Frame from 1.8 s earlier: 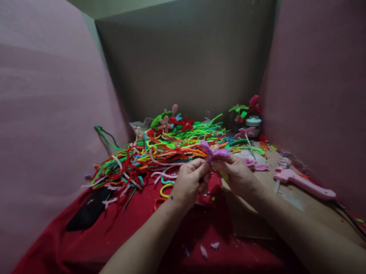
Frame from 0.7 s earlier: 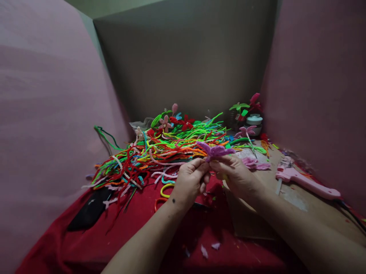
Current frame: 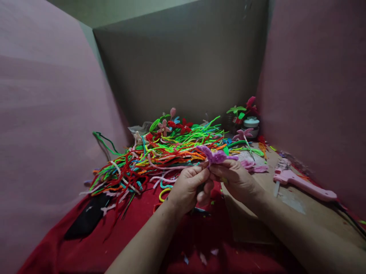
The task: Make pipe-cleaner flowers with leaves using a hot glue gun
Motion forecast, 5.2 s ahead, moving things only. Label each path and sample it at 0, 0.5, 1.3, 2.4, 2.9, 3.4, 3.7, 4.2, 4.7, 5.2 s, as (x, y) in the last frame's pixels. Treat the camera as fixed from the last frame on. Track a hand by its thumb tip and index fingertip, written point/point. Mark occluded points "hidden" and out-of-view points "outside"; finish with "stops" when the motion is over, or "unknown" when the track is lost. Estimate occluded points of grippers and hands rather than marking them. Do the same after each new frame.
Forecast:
purple pipe-cleaner flower: (214, 157) (216, 159) (212, 159) (210, 164) (205, 172) (205, 181) (202, 196) (208, 184) (213, 176) (214, 166)
left hand: (210, 169)/(214, 182) (193, 159)/(200, 172) (202, 167)/(216, 180) (200, 161)/(198, 166) (198, 163)/(199, 163) (204, 171)/(204, 170) (215, 172)/(216, 171) (212, 152)/(208, 161) (209, 178)/(212, 182) (202, 172)/(200, 181)
right hand: (210, 167)/(209, 173) (217, 164)/(210, 159) (215, 165)/(211, 164) (214, 168)/(208, 168) (210, 174)/(203, 178) (205, 187)/(206, 195) (204, 200)/(203, 207) (206, 191)/(208, 199) (213, 183)/(208, 187) (212, 173)/(207, 171)

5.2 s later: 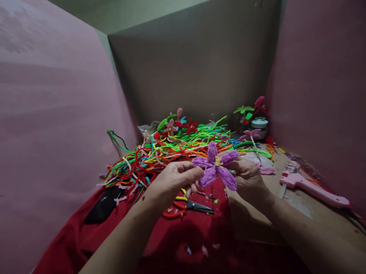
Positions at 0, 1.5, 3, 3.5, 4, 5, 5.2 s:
purple pipe-cleaner flower: (217, 165) (220, 156) (215, 156) (215, 155) (215, 157) stops
left hand: (206, 171)/(204, 178) (214, 167)/(216, 173) (210, 170)/(212, 175) (214, 168)/(209, 177) (211, 167)/(212, 175) (215, 167)/(215, 178) (213, 167)/(216, 175)
right hand: (216, 171)/(211, 170) (217, 163)/(218, 160) (213, 162)/(210, 159) (213, 167)/(208, 164) (213, 166)/(213, 168) stops

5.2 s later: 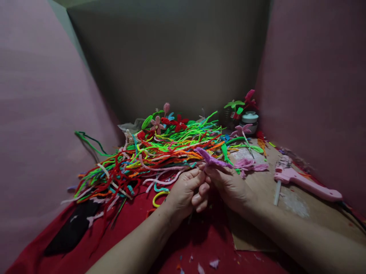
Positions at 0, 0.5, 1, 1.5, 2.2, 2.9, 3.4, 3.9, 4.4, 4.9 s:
purple pipe-cleaner flower: (210, 161) (212, 163) (215, 162) (215, 175) (205, 191) (206, 192) (208, 171) (210, 169) (210, 168) (208, 180)
left hand: (206, 170)/(210, 180) (205, 178)/(207, 186) (203, 175)/(210, 184) (202, 167)/(206, 171) (189, 183)/(184, 198) (190, 175)/(190, 192) (196, 187)/(191, 196) (198, 184)/(197, 188) (220, 199)/(213, 198) (189, 166)/(188, 145)
right hand: (206, 169)/(206, 171) (207, 173)/(205, 170) (209, 173)/(211, 170) (213, 179)/(210, 184) (205, 194)/(197, 192) (204, 195)/(203, 204) (209, 177)/(208, 182) (211, 174)/(209, 175) (212, 173)/(209, 175) (208, 193)/(202, 187)

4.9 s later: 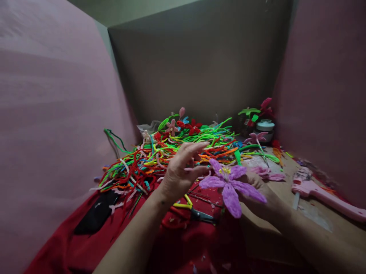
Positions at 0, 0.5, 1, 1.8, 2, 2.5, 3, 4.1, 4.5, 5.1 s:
purple pipe-cleaner flower: (227, 180) (224, 190) (232, 163) (228, 162) (226, 160) (226, 160) (226, 162) (228, 160) (228, 161) (225, 158)
left hand: (207, 166)/(208, 146) (217, 184)/(221, 171) (219, 174)/(221, 168) (224, 173)/(222, 182) (226, 172)/(223, 177) (224, 173)/(225, 184) (218, 176)/(221, 185) (224, 174)/(226, 184) (222, 180)/(223, 189) (223, 171)/(220, 179)
right hand: (227, 192)/(220, 186) (223, 198)/(223, 207) (229, 170)/(225, 166) (223, 172)/(221, 166) (224, 171)/(220, 166) (225, 172)/(225, 170) (223, 172)/(222, 168) (226, 172)/(225, 172) (222, 171)/(222, 166) (223, 171)/(220, 168)

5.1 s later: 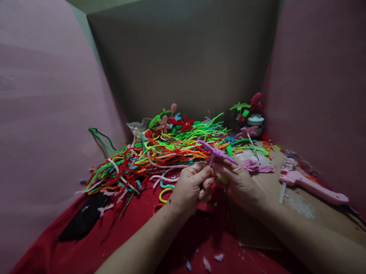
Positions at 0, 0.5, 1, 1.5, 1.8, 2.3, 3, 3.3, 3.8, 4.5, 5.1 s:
purple pipe-cleaner flower: (216, 153) (218, 156) (217, 158) (218, 157) (219, 158) (221, 158) (219, 159) (217, 156) (217, 154) (219, 159) (225, 162)
left hand: (213, 166)/(211, 174) (213, 168)/(216, 178) (213, 172)/(213, 183) (214, 170)/(214, 179) (213, 173)/(214, 178) (219, 176)/(215, 185) (210, 176)/(213, 184) (215, 170)/(210, 183) (212, 171)/(215, 180) (213, 175)/(217, 187) (214, 172)/(219, 174)
right hand: (214, 166)/(211, 164) (214, 168)/(212, 163) (212, 167)/(209, 161) (213, 167)/(208, 163) (215, 170)/(215, 170) (215, 169)/(214, 167) (213, 171)/(212, 164) (213, 171)/(209, 163) (216, 170)/(211, 167) (216, 171)/(212, 167) (218, 175)/(218, 176)

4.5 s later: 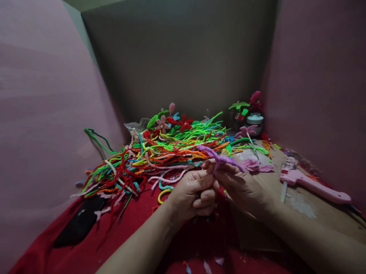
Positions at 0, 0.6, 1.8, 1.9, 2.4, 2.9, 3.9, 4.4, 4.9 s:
purple pipe-cleaner flower: (219, 159) (226, 162) (210, 177) (210, 177) (214, 168) (214, 169) (220, 155) stops
left hand: (213, 176)/(217, 188) (214, 172)/(219, 174) (199, 171)/(202, 159) (200, 171)/(203, 161) (186, 152)/(192, 159) (214, 189)/(213, 201) (213, 173)/(212, 171) (210, 170)/(215, 177) (216, 169)/(216, 180)
right hand: (216, 172)/(211, 168) (218, 176)/(218, 177) (212, 181)/(208, 182) (212, 182)/(208, 183) (216, 176)/(212, 172) (215, 178)/(212, 175) (216, 164)/(211, 162) (213, 167)/(209, 159) (216, 167)/(207, 164)

